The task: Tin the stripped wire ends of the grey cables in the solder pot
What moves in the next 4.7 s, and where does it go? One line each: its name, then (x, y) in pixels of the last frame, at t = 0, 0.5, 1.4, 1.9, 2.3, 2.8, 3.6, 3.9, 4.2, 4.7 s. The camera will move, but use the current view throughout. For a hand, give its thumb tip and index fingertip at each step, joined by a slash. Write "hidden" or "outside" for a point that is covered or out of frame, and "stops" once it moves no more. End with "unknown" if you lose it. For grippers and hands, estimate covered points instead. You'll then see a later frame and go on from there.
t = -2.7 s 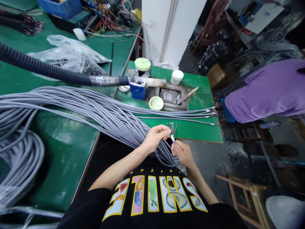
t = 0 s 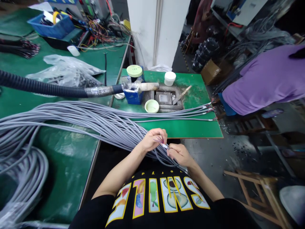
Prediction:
grey cable with stripped wire ends: (166, 147) (176, 142) (172, 141) (168, 129) (168, 129) (173, 127) (174, 126) (172, 128) stops
left hand: (164, 138)/(162, 139) (175, 139)/(172, 137) (154, 126)/(153, 123) (152, 127)/(151, 129) stops
right hand: (168, 149)/(169, 156) (169, 141)/(169, 132) (162, 109)/(165, 115) (150, 105)/(152, 106) (150, 106)/(153, 106) (164, 93)/(167, 95) (166, 94)/(168, 95) (159, 95)/(162, 98) (149, 104)/(151, 105) (154, 100)/(157, 101)

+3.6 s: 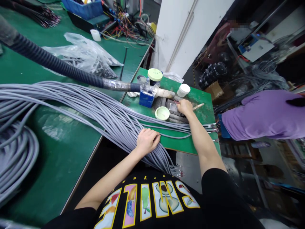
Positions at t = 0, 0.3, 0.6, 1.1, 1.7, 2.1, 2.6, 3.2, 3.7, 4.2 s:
grey cable with stripped wire ends: (177, 137) (178, 140) (175, 141) (176, 141) (178, 139) (178, 140) (179, 149) (178, 157) (175, 156) (178, 157)
left hand: (160, 136)/(159, 136) (160, 135)/(159, 137) (160, 135)/(159, 137) (160, 135)/(159, 137) (159, 135)/(159, 137) (160, 135)/(158, 136) (162, 134)/(161, 133) (161, 125)/(159, 124) (170, 134)/(177, 133) (177, 141)/(180, 139)
right hand: (178, 104)/(179, 105) (173, 105)/(174, 107) (161, 110)/(162, 111) (167, 108)/(168, 109) (178, 105)/(179, 106) (178, 105)/(179, 106) (172, 115)/(176, 120) (165, 129)/(166, 134) (171, 140)/(171, 147) (174, 135)/(175, 133)

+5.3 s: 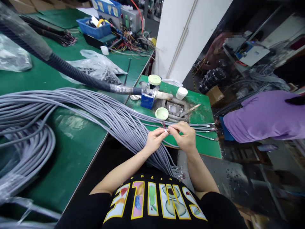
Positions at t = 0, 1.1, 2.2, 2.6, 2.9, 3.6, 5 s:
grey cable with stripped wire ends: (173, 146) (183, 157) (174, 149) (190, 146) (198, 126) (191, 121) (193, 119)
left hand: (169, 133)/(170, 132) (169, 135)/(172, 139) (164, 130)/(167, 130) (165, 129)/(169, 130) (163, 134)/(165, 132) stops
right hand: (170, 127)/(168, 129) (170, 129)/(171, 129) (175, 134)/(169, 132) (173, 136)/(168, 131) (177, 111)/(173, 111) (165, 106)/(164, 110) (180, 96)/(178, 100)

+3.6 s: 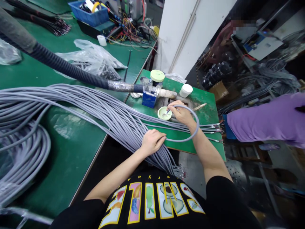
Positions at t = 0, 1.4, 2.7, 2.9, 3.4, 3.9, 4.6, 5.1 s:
grey cable with stripped wire ends: (197, 124) (199, 121) (172, 151) (172, 153) (173, 154) (172, 154) (172, 155) (202, 178)
left hand: (166, 139)/(168, 136) (165, 138)/(167, 134) (173, 145)/(174, 151) (174, 147)/(175, 153) (175, 149)/(176, 155) (175, 148)/(176, 154) (175, 148)/(175, 155) (178, 141)/(178, 138)
right hand: (169, 107)/(168, 111) (186, 95)/(182, 99) (176, 164)/(169, 166) (176, 166)/(169, 167) (177, 168)/(168, 168) (177, 169)/(168, 168) (176, 170)/(168, 168) (218, 174)/(212, 165)

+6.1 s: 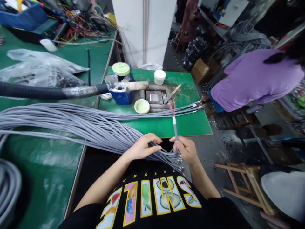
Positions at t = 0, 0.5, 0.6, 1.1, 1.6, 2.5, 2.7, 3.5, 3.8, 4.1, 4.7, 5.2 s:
grey cable with stripped wire ends: (176, 132) (163, 143) (165, 141) (160, 141) (160, 140) (170, 137) (169, 137) (166, 132) (162, 132) (160, 134) (156, 136) (157, 133)
left hand: (161, 147)/(161, 143) (160, 137)/(159, 137) (160, 136)/(158, 134) (156, 130)/(153, 128) (155, 128)/(152, 130) (165, 136)/(164, 138) (164, 134)/(163, 136) (155, 130)/(154, 133) (152, 131)/(152, 134) (150, 134)/(150, 136) (147, 136)/(147, 138) (138, 129)/(139, 129)
right hand: (177, 140)/(171, 140) (166, 149)/(161, 150) (166, 147)/(162, 147) (163, 147)/(159, 147) (163, 147)/(159, 147) (168, 137)/(163, 136) (168, 137)/(163, 135) (159, 131)/(158, 132) (159, 132)/(155, 131) (156, 134)/(154, 134) (153, 136)/(151, 136) (144, 103)/(146, 107)

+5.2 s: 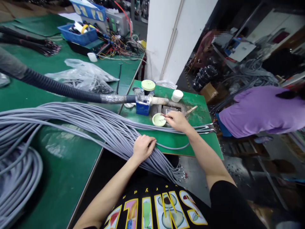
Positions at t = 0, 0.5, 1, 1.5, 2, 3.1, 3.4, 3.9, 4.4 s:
grey cable with stripped wire ends: (173, 148) (173, 147) (172, 147) (178, 142) (177, 141) (174, 147) (178, 144) (180, 143) (181, 145)
right hand: (165, 118)/(166, 121) (162, 118)/(163, 122) (160, 119)/(162, 121) (174, 111)/(174, 113) (173, 111)/(174, 111) (160, 119)/(162, 120) (171, 113)/(171, 115) (175, 112)/(175, 113) (175, 112)/(178, 116)

